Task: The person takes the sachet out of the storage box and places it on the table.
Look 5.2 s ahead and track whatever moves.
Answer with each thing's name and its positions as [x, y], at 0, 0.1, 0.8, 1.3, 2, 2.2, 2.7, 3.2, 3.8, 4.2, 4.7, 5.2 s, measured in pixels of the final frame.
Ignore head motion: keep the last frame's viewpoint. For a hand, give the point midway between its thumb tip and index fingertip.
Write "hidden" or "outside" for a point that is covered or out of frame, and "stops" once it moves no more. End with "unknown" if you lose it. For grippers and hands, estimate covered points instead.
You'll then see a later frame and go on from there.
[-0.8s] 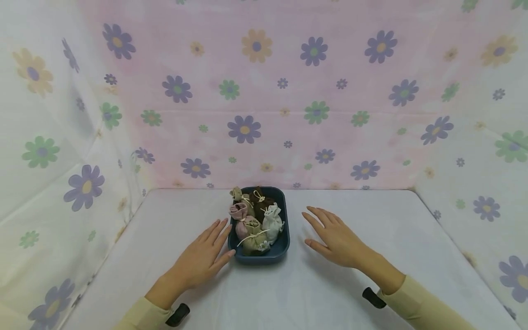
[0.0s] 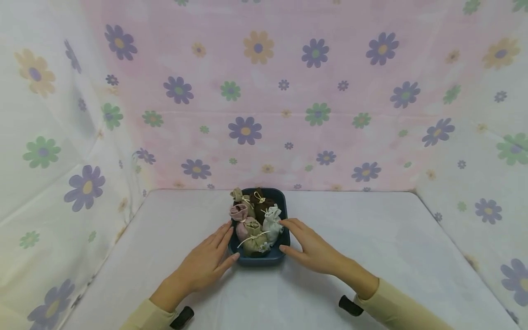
tan burlap sachet with flower: [255, 239] [255, 239] [255, 239] [253, 238] [253, 239] [254, 237] [262, 233] [271, 230] [279, 224] [291, 220] [298, 216] [305, 212]
right hand: [273, 234] [271, 234] [253, 238] [248, 236] [250, 237] [251, 235] [257, 226] [267, 224] [278, 216] [286, 212] [293, 208] [301, 204]

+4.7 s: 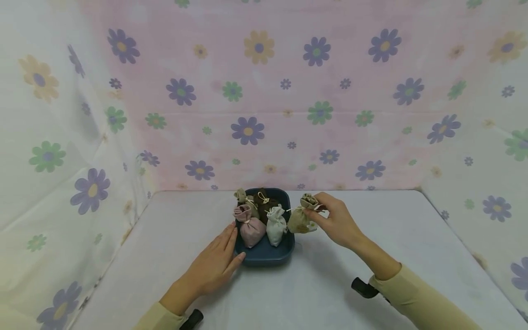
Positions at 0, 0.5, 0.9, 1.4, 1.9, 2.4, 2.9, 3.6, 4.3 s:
tan burlap sachet with flower: [303, 216] [310, 212] [317, 208] [325, 202] [325, 197] [326, 191] stops
right hand: [298, 209] [305, 205] [313, 201] [322, 194] [324, 188] [324, 182] [322, 180] [321, 184] [330, 187]

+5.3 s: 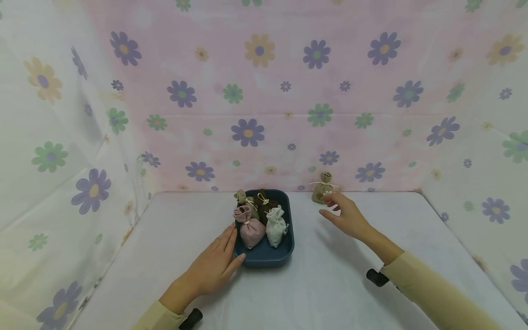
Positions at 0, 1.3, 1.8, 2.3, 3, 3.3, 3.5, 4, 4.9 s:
right hand: [316, 206] [281, 219] [270, 217] [264, 220] [262, 221] [262, 220] [263, 223] [260, 226] [266, 212]

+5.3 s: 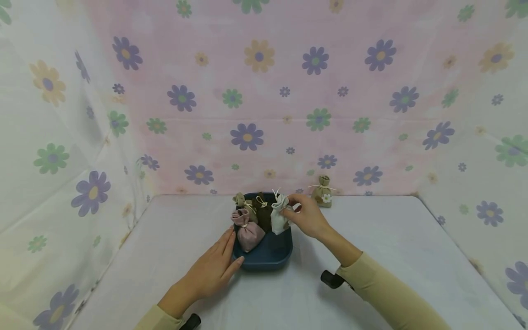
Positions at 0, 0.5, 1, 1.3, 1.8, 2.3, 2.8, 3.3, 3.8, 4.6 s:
pale blue-white sachet: [280, 215] [304, 205] [329, 197] [337, 196] [340, 201] stops
right hand: [276, 208] [301, 197] [329, 189] [337, 188] [340, 194] [341, 197] [351, 201] [343, 205] [322, 210] [295, 219]

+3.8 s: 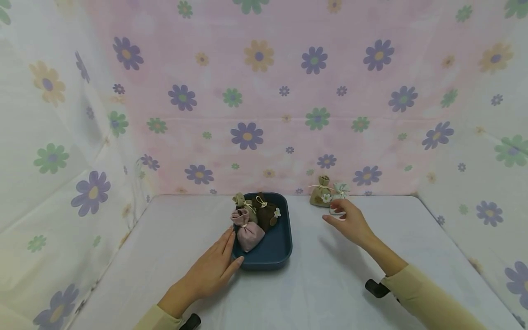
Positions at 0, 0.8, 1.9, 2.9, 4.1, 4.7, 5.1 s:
pink sachet: [248, 232] [248, 232] [248, 232] [246, 231] [245, 229] [253, 226] [266, 221]
right hand: [321, 210] [294, 218] [255, 227] [243, 226] [243, 225] [252, 224] [264, 218]

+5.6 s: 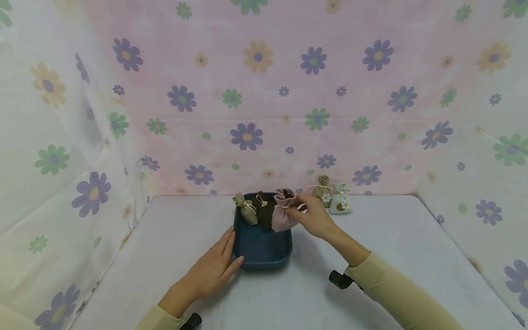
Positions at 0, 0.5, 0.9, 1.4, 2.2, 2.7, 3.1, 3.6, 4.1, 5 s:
pink sachet: [284, 212] [303, 198] [305, 196] [304, 203] stops
right hand: [281, 208] [301, 195] [304, 194] [303, 201] [306, 200] [303, 207] [290, 210] [271, 206] [262, 203] [260, 209]

